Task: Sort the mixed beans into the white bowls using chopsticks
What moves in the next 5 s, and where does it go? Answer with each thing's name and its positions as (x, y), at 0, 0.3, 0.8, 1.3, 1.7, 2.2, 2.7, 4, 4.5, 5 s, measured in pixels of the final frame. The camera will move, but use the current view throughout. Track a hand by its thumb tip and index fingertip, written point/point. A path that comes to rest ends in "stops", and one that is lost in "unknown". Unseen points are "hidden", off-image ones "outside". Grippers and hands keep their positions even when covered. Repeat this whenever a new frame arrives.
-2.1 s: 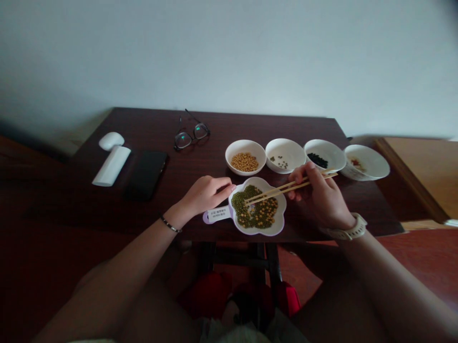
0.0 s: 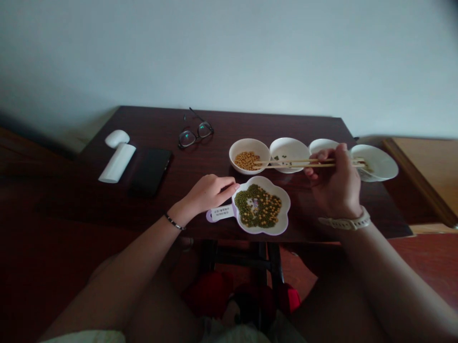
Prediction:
pair of wooden chopsticks: (309, 164) (312, 180) (312, 183) (311, 159) (313, 171) (316, 180) stops
right hand: (342, 141)/(324, 160) (333, 152)/(319, 175) (334, 158)/(319, 179) (342, 138)/(331, 156) (345, 145)/(326, 168) (333, 157)/(314, 180) (336, 157)/(318, 181) (333, 160)/(314, 182) (338, 155)/(323, 179) (334, 157)/(315, 178)

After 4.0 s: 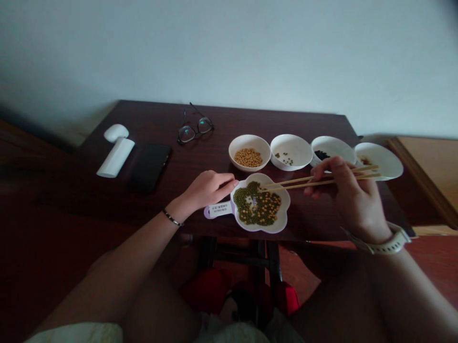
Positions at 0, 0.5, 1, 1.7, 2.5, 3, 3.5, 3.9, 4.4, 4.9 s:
pair of wooden chopsticks: (318, 180) (319, 177) (317, 178) (314, 177) (314, 161) (325, 180) (324, 179) (325, 169) (319, 165) (318, 183)
right hand: (335, 157)/(315, 180) (341, 151)/(324, 176) (336, 154)/(316, 176) (329, 153)/(312, 176) (349, 139)/(327, 158) (354, 149)/(325, 178) (347, 155)/(321, 179) (368, 139)/(345, 165) (354, 139)/(332, 160) (335, 157)/(317, 179)

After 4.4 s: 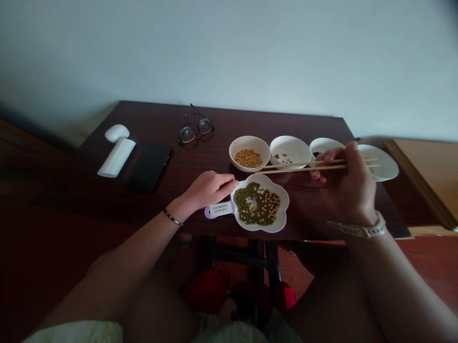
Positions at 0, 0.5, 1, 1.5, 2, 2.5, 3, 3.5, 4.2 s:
pair of wooden chopsticks: (317, 166) (315, 183) (316, 183) (314, 159) (294, 180) (306, 183) (299, 186) (296, 187) (290, 190)
right hand: (350, 141)/(330, 162) (332, 158)/(315, 179) (337, 157)/(320, 179) (340, 140)/(336, 154) (315, 151)/(302, 175) (325, 156)/(310, 180) (316, 160)/(302, 183) (311, 162)/(299, 185) (304, 167)/(292, 185)

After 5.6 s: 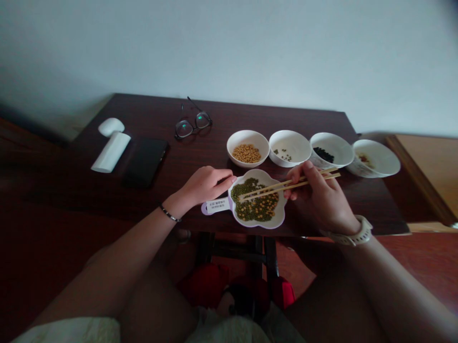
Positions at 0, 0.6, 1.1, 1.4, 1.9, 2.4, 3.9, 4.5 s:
right hand: (304, 161)/(294, 182) (305, 161)/(295, 181) (308, 159)/(296, 179) (314, 157)/(302, 177) (318, 156)/(303, 176) (304, 158)/(294, 177) (298, 161)/(289, 181) (306, 160)/(292, 180)

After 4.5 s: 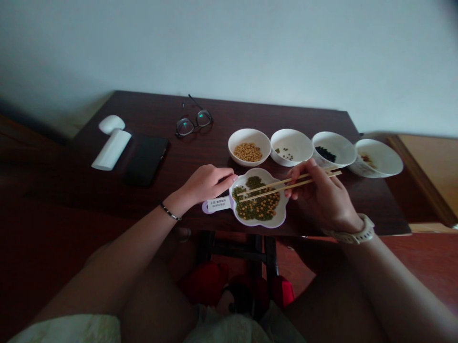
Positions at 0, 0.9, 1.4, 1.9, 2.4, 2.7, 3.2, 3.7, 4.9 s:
right hand: (309, 158)/(294, 179) (301, 164)/(290, 182) (302, 164)/(293, 185) (300, 168)/(293, 188) (300, 167)/(295, 188) (301, 166)/(298, 186) (301, 167)/(292, 188) (305, 166)/(294, 185) (306, 165)/(296, 185)

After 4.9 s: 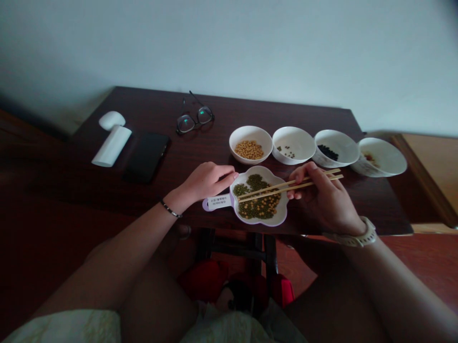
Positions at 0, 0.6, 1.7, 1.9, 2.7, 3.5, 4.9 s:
pair of wooden chopsticks: (291, 187) (306, 150) (294, 189) (295, 189) (312, 161) (286, 187) (308, 157)
right hand: (308, 163)/(298, 183) (336, 134)/(329, 145) (308, 164)/(299, 184) (312, 163)/(304, 184) (339, 142)/(335, 157) (302, 157)/(296, 178) (337, 140)/(328, 154)

